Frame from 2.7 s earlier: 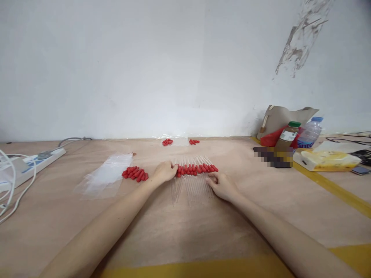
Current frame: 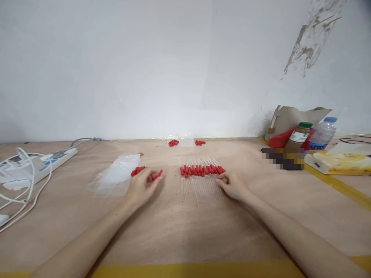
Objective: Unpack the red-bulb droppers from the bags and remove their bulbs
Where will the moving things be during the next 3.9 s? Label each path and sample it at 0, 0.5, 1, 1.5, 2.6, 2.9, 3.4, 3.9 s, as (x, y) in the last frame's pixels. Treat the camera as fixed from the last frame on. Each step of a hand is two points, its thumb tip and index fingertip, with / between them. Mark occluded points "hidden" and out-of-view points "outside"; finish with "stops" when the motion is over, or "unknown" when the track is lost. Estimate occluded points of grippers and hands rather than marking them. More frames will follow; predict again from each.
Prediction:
red rubber bulb: (158, 175) (173, 182) stops
red rubber bulb: hidden (179, 171) (170, 171) hidden (182, 196) (184, 204) (170, 194) (146, 166)
clear dropper tube: hidden hidden (172, 162) hidden (193, 197) (194, 203) (212, 180) (207, 178)
left hand: (160, 178)/(158, 176) (175, 186)/(173, 183) (187, 204)/(179, 188) (185, 180)/(182, 171) (180, 200)/(183, 194) (183, 206)/(181, 205) (167, 194)/(172, 191) (145, 169)/(142, 162)
right hand: (218, 180)/(218, 180) (214, 179)/(213, 178) (210, 191)/(214, 176) (210, 189)/(211, 176) (197, 199)/(192, 191) (200, 202)/(199, 204) (214, 180)/(212, 185) (210, 181)/(207, 183)

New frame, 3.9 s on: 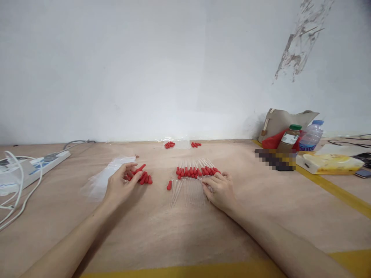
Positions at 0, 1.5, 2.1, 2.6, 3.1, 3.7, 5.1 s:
red rubber bulb: hidden (178, 170) (179, 169) (178, 194) (180, 200) (162, 179) (141, 177)
clear dropper tube: hidden hidden hidden (190, 188) (189, 200) (199, 182) hidden
left hand: (140, 172)/(137, 165) (160, 179)/(159, 179) (179, 169)/(175, 175) (173, 196)/(173, 196) (179, 201)/(181, 200) (158, 183)/(164, 176) (145, 175)/(145, 174)
right hand: (205, 183)/(202, 185) (210, 179)/(210, 182) (212, 173)/(211, 179) (198, 195)/(193, 185) (194, 200)/(192, 201) (201, 184)/(198, 184) (190, 204)/(191, 190)

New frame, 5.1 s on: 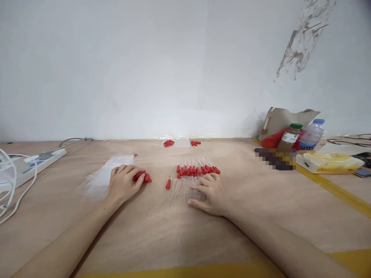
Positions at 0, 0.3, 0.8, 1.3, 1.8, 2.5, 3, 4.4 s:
red rubber bulb: (178, 168) (178, 168) (180, 167) (176, 189) (179, 199) (164, 191) (137, 166) hidden
clear dropper tube: hidden hidden hidden (189, 185) (189, 199) (202, 189) (194, 182) hidden
left hand: (143, 174)/(143, 173) (162, 173)/(162, 173) (180, 168)/(176, 171) (170, 192)/(171, 191) (179, 201)/(180, 201) (163, 191)/(168, 190) (137, 169)/(135, 162) unknown
right hand: (189, 204)/(190, 189) (197, 188)/(196, 186) (207, 180)/(205, 182) (196, 194)/(191, 182) (192, 199)/(190, 200) (201, 189)/(199, 191) (196, 181)/(194, 184) (211, 173)/(211, 178)

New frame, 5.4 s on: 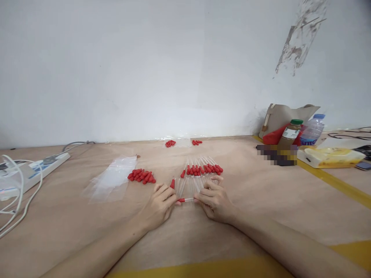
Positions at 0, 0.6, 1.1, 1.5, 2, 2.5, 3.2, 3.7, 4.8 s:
red rubber bulb: (181, 201) (165, 185) (141, 166) (138, 169) (136, 171) hidden hidden hidden hidden
clear dropper tube: (191, 200) (205, 173) (205, 182) hidden hidden hidden hidden hidden hidden
red rubber bulb: (183, 174) (183, 174) (183, 174) (183, 174) (183, 174) (183, 174) (177, 190) (180, 197) (132, 159)
clear dropper tube: (186, 164) (186, 164) (186, 164) (186, 164) (186, 164) (186, 164) (191, 187) (188, 197) (196, 174)
left hand: (179, 200)/(179, 202) (160, 188)/(166, 184) (141, 170)/(139, 164) (142, 170)/(141, 169) (141, 169)/(141, 169) (173, 174)/(170, 175) (173, 191)/(172, 191) (180, 199)/(182, 194) (131, 164)/(129, 157)
right hand: (196, 198)/(196, 200) (212, 177)/(208, 176) (206, 186)/(203, 183) (201, 192)/(202, 184) (204, 185)/(204, 184) (207, 181)/(207, 186) (202, 190)/(198, 176) (193, 196)/(191, 196) (197, 175)/(195, 177)

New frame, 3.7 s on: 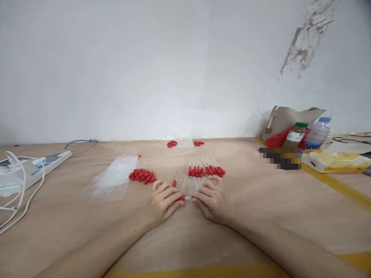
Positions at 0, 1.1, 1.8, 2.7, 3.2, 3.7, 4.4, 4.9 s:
red rubber bulb: (181, 198) (134, 159) (138, 172) hidden hidden hidden hidden hidden
clear dropper tube: (190, 198) (198, 175) hidden hidden hidden hidden hidden hidden
red rubber bulb: hidden hidden hidden (190, 169) (180, 177) (183, 195) (171, 194) (165, 181)
clear dropper tube: hidden hidden hidden hidden (192, 170) (197, 195) (212, 189) (213, 172)
left hand: (182, 200)/(184, 196) (133, 163)/(131, 156) (144, 171)/(144, 170) (193, 170)/(186, 172) (180, 179)/(177, 180) (182, 198)/(182, 195) (171, 196)/(174, 196) (164, 184)/(168, 178)
right hand: (195, 197)/(193, 197) (200, 177)/(197, 179) (187, 199)/(191, 189) (219, 174)/(218, 178) (217, 178)/(215, 169) (201, 195)/(198, 193) (213, 189)/(211, 192) (219, 179)/(218, 183)

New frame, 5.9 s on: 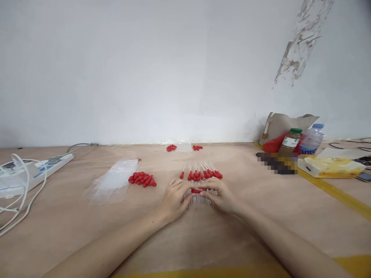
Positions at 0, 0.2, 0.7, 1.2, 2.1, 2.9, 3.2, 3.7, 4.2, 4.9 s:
red rubber bulb: (197, 191) (209, 182) (219, 181) (214, 177) hidden hidden hidden hidden hidden hidden
red rubber bulb: (182, 175) (186, 177) (180, 184) (172, 192) (179, 208) (162, 184) (157, 183) (158, 183) (154, 162) hidden
clear dropper tube: (184, 167) (187, 167) (184, 166) (187, 189) (189, 207) (198, 185) (190, 192) hidden hidden hidden
left hand: (194, 194)/(197, 190) (190, 181)/(191, 175) (183, 173)/(181, 170) (170, 193)/(174, 189) (176, 211)/(179, 209) (160, 188)/(161, 182) (158, 187)/(156, 183) (158, 186)/(157, 183) (153, 163)/(153, 159) (170, 173)/(169, 175)
right hand: (200, 194)/(196, 190) (214, 186)/(212, 188) (217, 182)/(219, 187) (213, 180)/(210, 176) (197, 205)/(196, 210) (200, 183)/(197, 186) (189, 192)/(191, 195) (183, 204)/(188, 194) (212, 180)/(213, 181) (218, 182)/(217, 184)

